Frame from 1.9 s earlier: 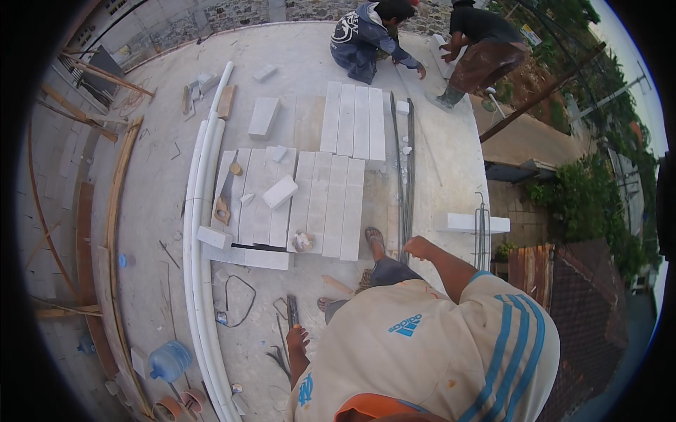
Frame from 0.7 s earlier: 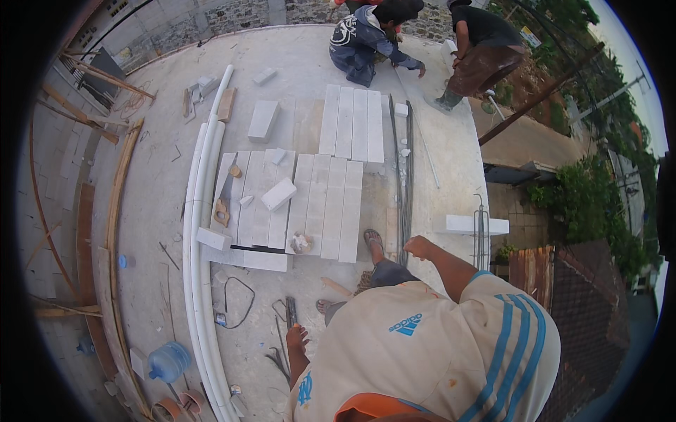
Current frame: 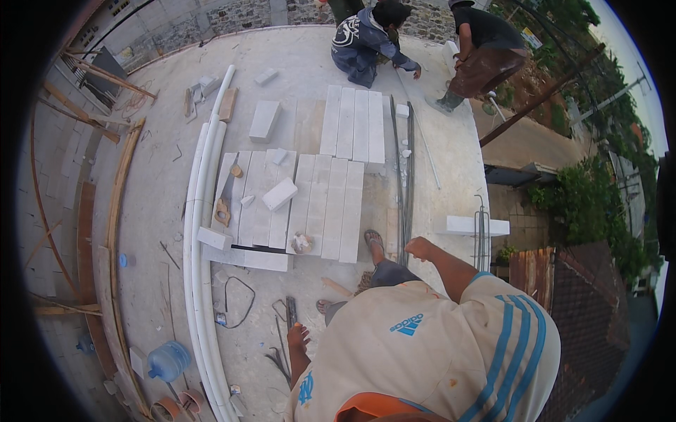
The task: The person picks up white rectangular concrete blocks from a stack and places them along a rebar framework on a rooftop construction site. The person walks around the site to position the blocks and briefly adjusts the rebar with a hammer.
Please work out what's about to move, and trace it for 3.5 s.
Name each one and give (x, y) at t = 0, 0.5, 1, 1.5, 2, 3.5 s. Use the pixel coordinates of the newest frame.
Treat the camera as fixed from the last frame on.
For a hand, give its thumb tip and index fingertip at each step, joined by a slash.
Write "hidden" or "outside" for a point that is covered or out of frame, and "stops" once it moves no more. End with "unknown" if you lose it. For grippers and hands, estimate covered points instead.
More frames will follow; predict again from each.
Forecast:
left hand: (298, 324)/(301, 325) (299, 325)/(301, 325) (300, 324)/(302, 324) (299, 322)/(302, 323) (297, 322)/(300, 323) (344, 266)/(342, 252)
right hand: (406, 253)/(408, 251) (406, 253)/(408, 252) (407, 251)/(410, 252) (407, 253)/(410, 252) (411, 250)/(409, 251) (315, 222)/(307, 206)

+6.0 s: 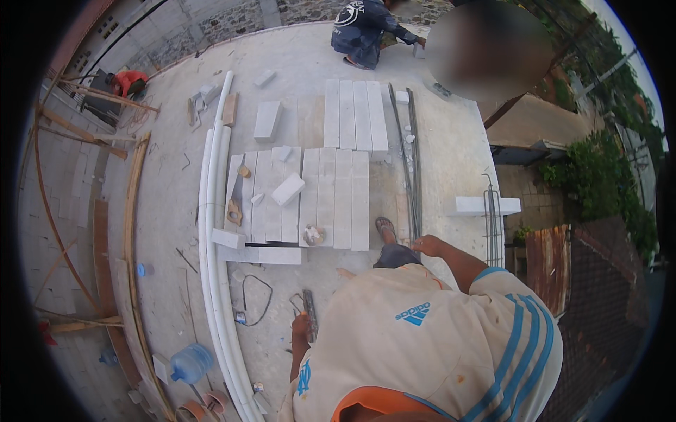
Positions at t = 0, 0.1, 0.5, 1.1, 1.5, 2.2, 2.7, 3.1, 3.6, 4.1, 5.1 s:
long white concrete block: (360, 199) (360, 199) (360, 199) (360, 199) (360, 199) (360, 199) (363, 198) (367, 199) (367, 203) (367, 219) (370, 219)
left hand: (310, 316)/(309, 315) (310, 316)/(310, 316) (307, 309)/(309, 310) (312, 309)/(313, 310) (320, 315)/(321, 317) (351, 281)/(361, 281) (350, 256)/(357, 249) (362, 256)/(371, 248) (364, 250)/(371, 244) (358, 275)/(368, 268) (357, 277)/(365, 273)
right hand: (412, 249)/(416, 249) (412, 250)/(416, 249) (413, 245)/(416, 244) (415, 241)/(416, 239) (413, 235)/(417, 233) (379, 201)/(384, 194) (370, 189)/(381, 188) (367, 186)/(380, 180) (360, 194)/(378, 178) (368, 195)/(381, 187) (372, 170)/(376, 174)

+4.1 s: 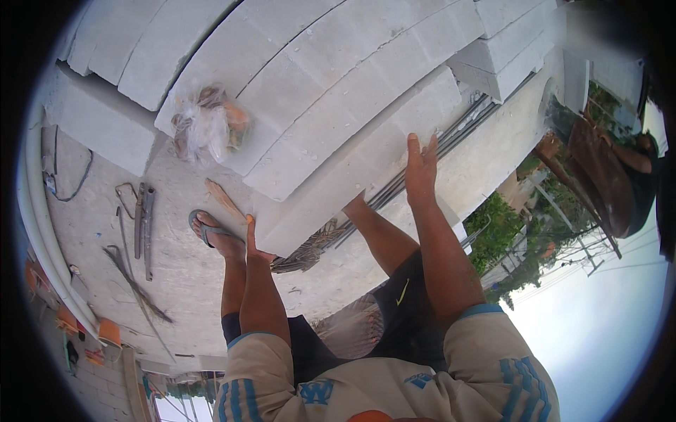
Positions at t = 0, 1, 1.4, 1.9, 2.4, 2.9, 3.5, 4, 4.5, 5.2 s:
long white concrete block: (359, 174) (363, 178) (370, 265) outside outside outside outside (217, 421) outside (213, 412)
left hand: (250, 218)/(272, 212) (246, 225)/(264, 220) (227, 271)/(248, 263) (194, 385)/(206, 372) (205, 404)/(209, 393) (251, 419)/(249, 408) (280, 401)/(276, 390) (286, 400)/(278, 393) (278, 417)/(271, 409) (251, 402)/(247, 397)
right hand: (410, 135)/(431, 135) (447, 89)/(437, 95) (512, 174)/(488, 175) (486, 360)/(442, 311) unknown

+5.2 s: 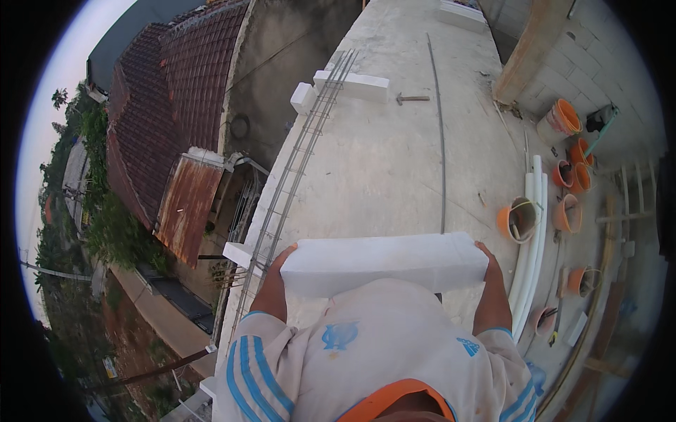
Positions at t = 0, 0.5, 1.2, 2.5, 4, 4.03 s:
long white concrete block: (384, 263) (402, 180) (442, 92) (471, 24) outside outside
left hand: (297, 245)/(306, 249) (317, 175)/(324, 184) (377, 85)/(378, 99) (429, 19)/(429, 31) outside outside
right hand: (479, 243)/(470, 247) (485, 177)/(476, 183) (506, 104)/(499, 112) (514, 42)/(509, 46) (498, 6)/(496, 9) (498, 6)/(496, 9)

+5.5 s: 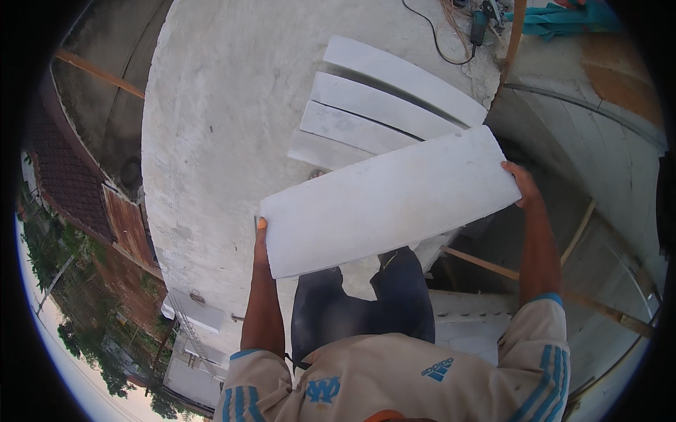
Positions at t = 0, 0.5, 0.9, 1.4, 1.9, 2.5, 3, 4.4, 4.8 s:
long white concrete block: (389, 200) (386, 108) (399, 90) (369, 93) (369, 93) (369, 93) (369, 93) hidden hidden
left hand: (261, 219)/(283, 214) (272, 79)/(284, 87) (314, 35)/(316, 42) (294, 152)/(283, 150) (314, 329)/(334, 320) (330, 348)/(348, 336) (296, 369)/(298, 355) (285, 380)/(289, 373) (286, 372)/(290, 367)
right hand: (506, 162)/(496, 165) (500, 143)/(494, 138) (496, 143)/(493, 140) (453, 218)/(462, 211) (440, 192)/(441, 180) (322, 252)/(330, 231) (279, 289)/(288, 276) (206, 349)/(206, 342) (201, 357)/(199, 350)

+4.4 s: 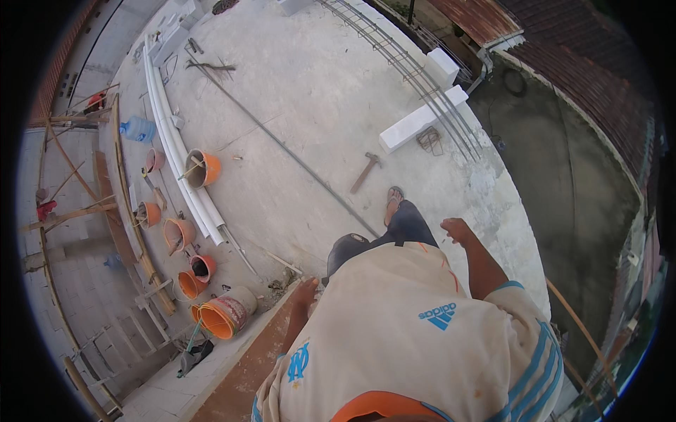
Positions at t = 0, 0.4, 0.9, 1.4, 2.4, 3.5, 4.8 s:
short white concrete block piece: (441, 68) (441, 68) (441, 68) (441, 68) (441, 68) (447, 54) (378, 75)
left hand: (315, 281)/(314, 276) (299, 250)/(300, 249) (239, 128)/(242, 130) (249, 123)/(250, 128) (328, 101)/(317, 96) (330, 89)/(321, 83) (318, 105)/(309, 103)
right hand: (442, 227)/(442, 226) (425, 160)/(428, 157) (391, 172)/(391, 179) (388, 144)/(397, 151) (438, 72)/(453, 59) (453, 63)/(459, 45) (377, 84)/(388, 68)

